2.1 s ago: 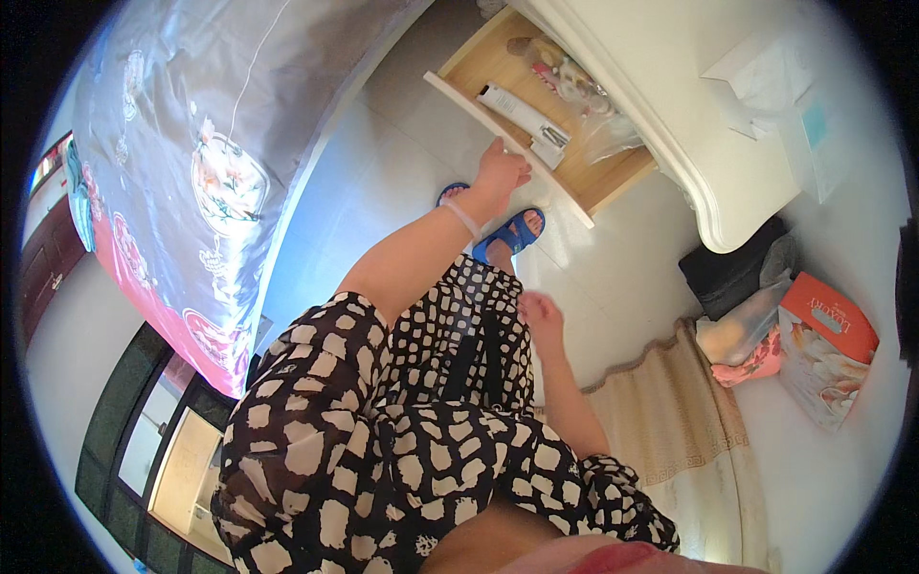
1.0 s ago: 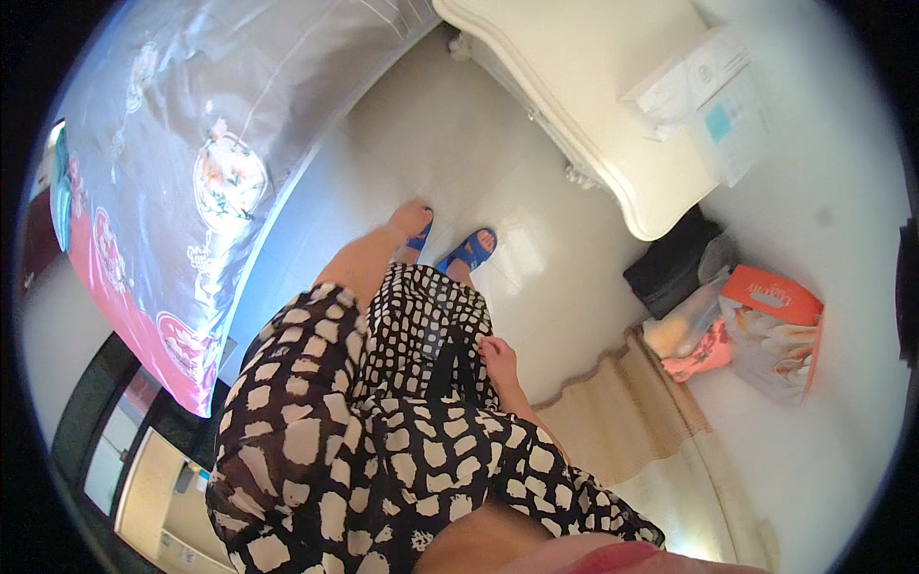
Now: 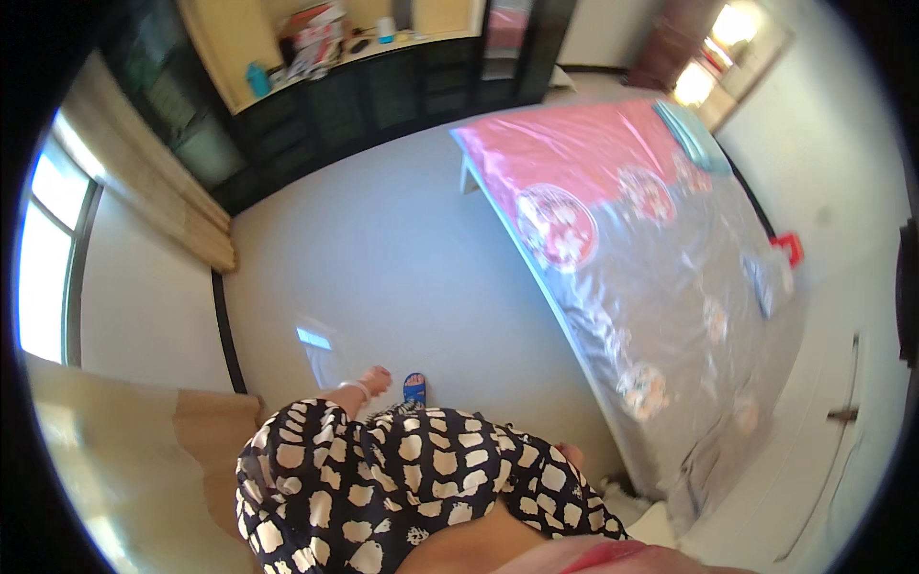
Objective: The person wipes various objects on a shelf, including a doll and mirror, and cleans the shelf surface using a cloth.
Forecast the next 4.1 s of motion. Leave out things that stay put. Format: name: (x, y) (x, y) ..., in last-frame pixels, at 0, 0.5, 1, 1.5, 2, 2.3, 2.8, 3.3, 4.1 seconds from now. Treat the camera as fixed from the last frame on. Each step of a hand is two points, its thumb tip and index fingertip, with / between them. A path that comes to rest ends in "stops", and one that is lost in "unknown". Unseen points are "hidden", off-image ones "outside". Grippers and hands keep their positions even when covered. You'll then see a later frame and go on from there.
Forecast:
left hand: (392, 381)/(390, 376) (344, 309)/(346, 312) (344, 215)/(341, 218) (315, 149)/(316, 151) (352, 75)/(350, 76) (353, 72)/(350, 74) (338, 68)/(337, 69) (348, 78)/(348, 78) outside
right hand: (562, 439)/(560, 441) (501, 289)/(499, 292) (464, 139)/(463, 144) (454, 118)/(454, 122) (416, 1)/(415, 3) outside outside outside outside

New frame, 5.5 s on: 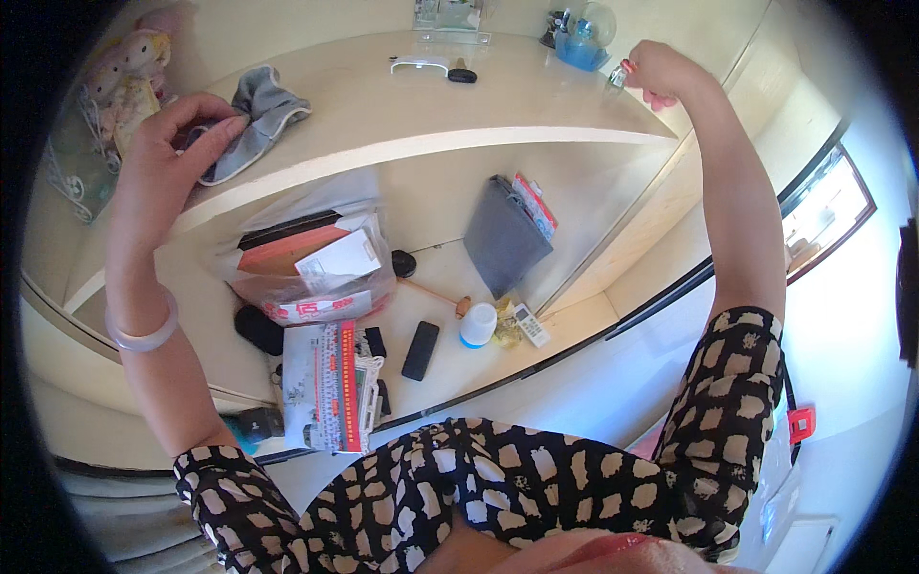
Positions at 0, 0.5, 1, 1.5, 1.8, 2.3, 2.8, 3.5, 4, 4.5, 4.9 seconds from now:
gray cloth band with white trim: (256, 119) (247, 119) (240, 120) (229, 119) (230, 58) (589, 73) outside outside outside outside outside
small red stick-shaped item: (632, 69) (633, 98) (628, 96) (622, 94) stops
left hand: (232, 124)/(229, 123) (219, 123)/(218, 124) (208, 119)/(207, 122) (202, 133)/(198, 132) (182, 26)/(191, 5) (486, 16)/(509, 26) outside outside outside outside unknown
right hand: (630, 76)/(643, 81) (648, 89)/(653, 99) (644, 97)/(639, 97) (631, 78)/(637, 82) (632, 85)/(627, 71) (595, 60)/(573, 45) outside outside outside outside outside

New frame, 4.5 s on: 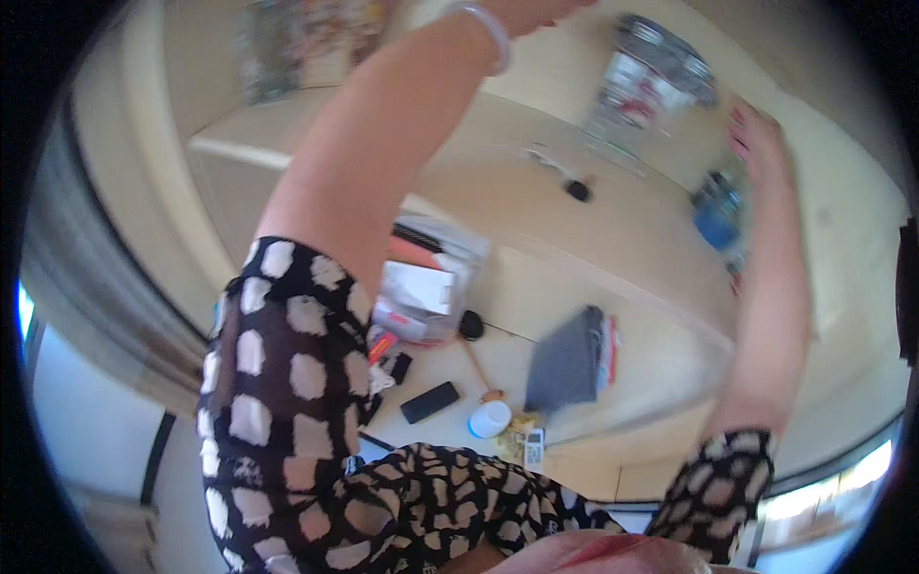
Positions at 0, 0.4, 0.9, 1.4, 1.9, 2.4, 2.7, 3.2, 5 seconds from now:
glass hourglass with white scroll frame: (270, 50) (270, 50) (298, 49) (290, 28) (446, 42) (387, 56) (315, 52) (449, 64) (501, 35)
glass globe with blue base: (719, 215) (719, 215) (719, 215) (719, 215) (719, 215) (719, 215) (719, 215) (719, 215) (490, 117)
left hand: (559, 19)/(560, 2) outside (314, 67)/(286, 67) (285, 42)/(274, 53) (422, 33)/(421, 36) (398, 41)/(390, 39) (303, 33)/(298, 35) (434, 45)/(430, 51) (369, 49)/(357, 42)
right hand: (735, 94)/(731, 101) (740, 150)/(736, 152) (693, 227)/(693, 219) (688, 251)/(688, 243) (701, 131)/(702, 142) (676, 115)/(683, 135) (697, 118)/(692, 130) (709, 123)/(713, 139) (490, 120)/(511, 5)

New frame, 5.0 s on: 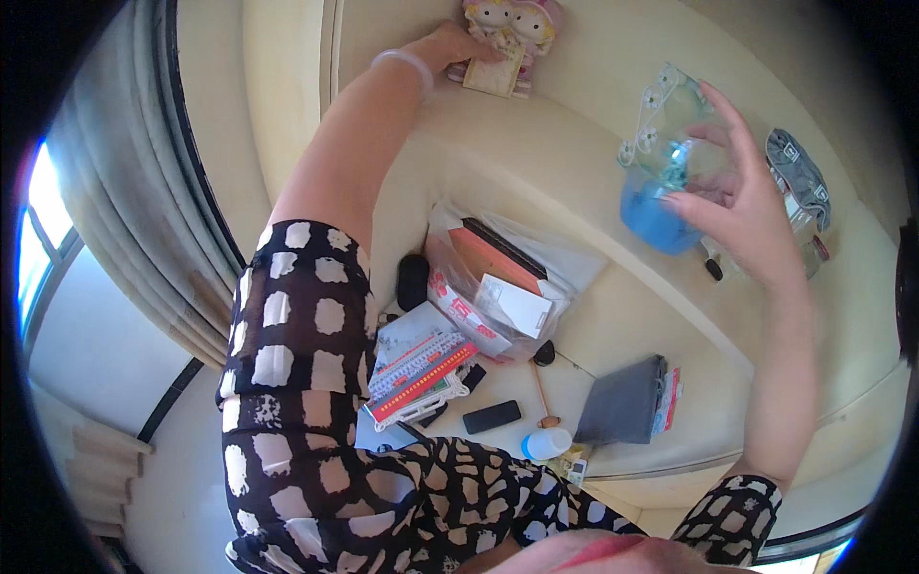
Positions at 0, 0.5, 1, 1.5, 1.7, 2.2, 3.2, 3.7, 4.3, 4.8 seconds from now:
pink doll couple figurine: (507, 40) (505, 51) (268, 86) (216, 347) (220, 361) (234, 342) (287, 357) (276, 347) (268, 362) (288, 351)
glass globe with blue base: (671, 189) (641, 171) (539, 67) (493, 57) (495, 60) (481, 60) stops
small glass jar with red lid: (811, 254) (811, 254) (811, 254) (811, 254) (811, 254) (811, 254) (791, 274) (795, 266) (790, 280) (810, 262)
left hand: (504, 59)/(485, 47) (509, 55)/(503, 49) (254, 134)/(259, 105) (230, 382)/(205, 349) (233, 384)/(213, 368) (254, 366)/(239, 347) (308, 393)/(294, 370) (298, 383)/(288, 364) (290, 396)/(282, 379) (312, 386)/(308, 380)
right hand: (680, 198)/(708, 92) (637, 173)/(669, 89) (537, 63)/(564, 18) (487, 55)/(529, 14) (484, 59)/(520, 18) (512, 24)/(528, 19) (800, 244)/(821, 237) (806, 234)/(825, 226) (797, 250)/(819, 236) (835, 200)/(836, 189)

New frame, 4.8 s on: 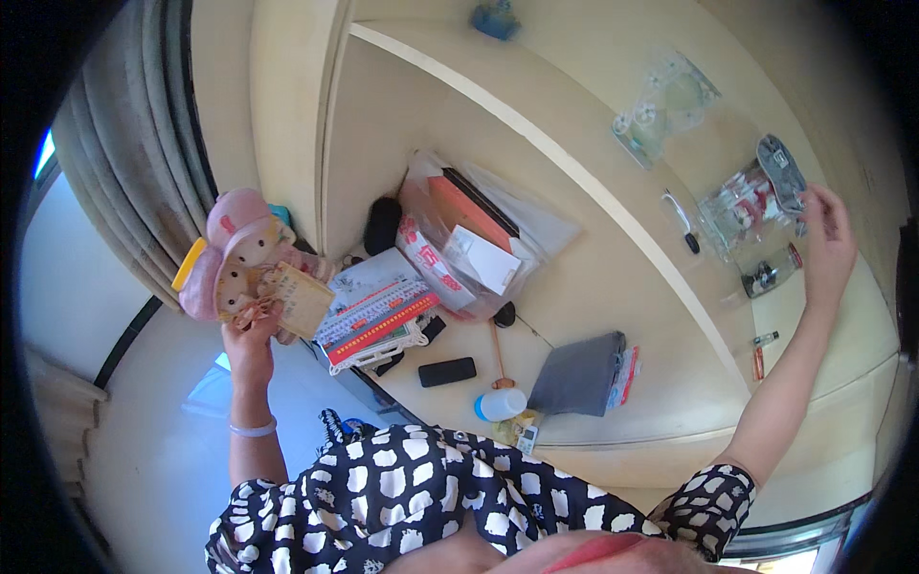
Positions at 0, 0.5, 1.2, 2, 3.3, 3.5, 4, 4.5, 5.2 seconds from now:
pink doll couple figurine: (256, 270) (229, 287) (205, 285) (221, 270) (207, 243) (237, 237) (260, 245) (269, 256) (283, 248)
mirrored glass ornament with red flowers: (747, 205) (747, 205) (747, 205) (747, 205) (758, 224) (756, 217) (760, 214) (749, 223) (792, 246)
glass hourglass with white scroll frame: (665, 109) (665, 109) (665, 109) (656, 102) (690, 138) stops
glass globe with blue base: (495, 19) (495, 19) (461, 16) (442, 3) stops
left hand: (274, 308)/(272, 302) (248, 321)/(228, 304) (223, 313)/(202, 295) (242, 303)/(230, 279) (240, 301)/(228, 270) (259, 301)/(249, 276) (270, 298)/(259, 262) (277, 304)/(263, 267) (299, 304)/(288, 267)
right hand: (815, 195)/(817, 188) (530, 38)/(534, 40) (475, 28)/(484, 23) (695, 60)/(719, 65) (761, 200)/(778, 214) (755, 197)/(790, 217) (757, 208)/(791, 232) (760, 209)/(790, 231) (817, 268)/(827, 241)

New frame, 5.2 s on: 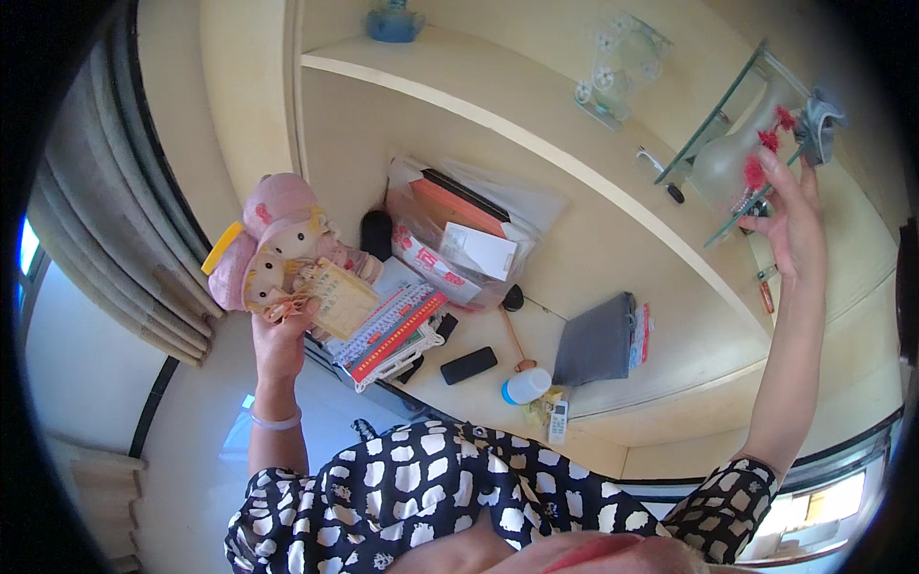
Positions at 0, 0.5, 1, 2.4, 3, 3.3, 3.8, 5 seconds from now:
pink doll couple figurine: (290, 258) (253, 268) (205, 302) (218, 291) (228, 280) (232, 276) (229, 282) (230, 275)
mirrored glass ornament with red flowers: (741, 146) (526, 27) (473, 28) (462, 27) (429, 13) stops
glass hourglass with white scroll frame: (620, 69) (620, 69) (620, 69) (620, 69) (620, 69) (551, 39) (475, 6) (429, 4)
left hand: (310, 305)/(297, 276) (275, 307)/(261, 283) (227, 328)/(218, 318) (232, 311)/(224, 304) (242, 301)/(235, 290) stops
right hand: (765, 151)/(781, 137) (509, 9)/(581, 1) (463, 8)/(554, 6) (465, 26)/(490, 25) (608, 36)/(654, 47) (575, 60)/(630, 67) (513, 21)/(547, 16) (401, 30)/(440, 10)

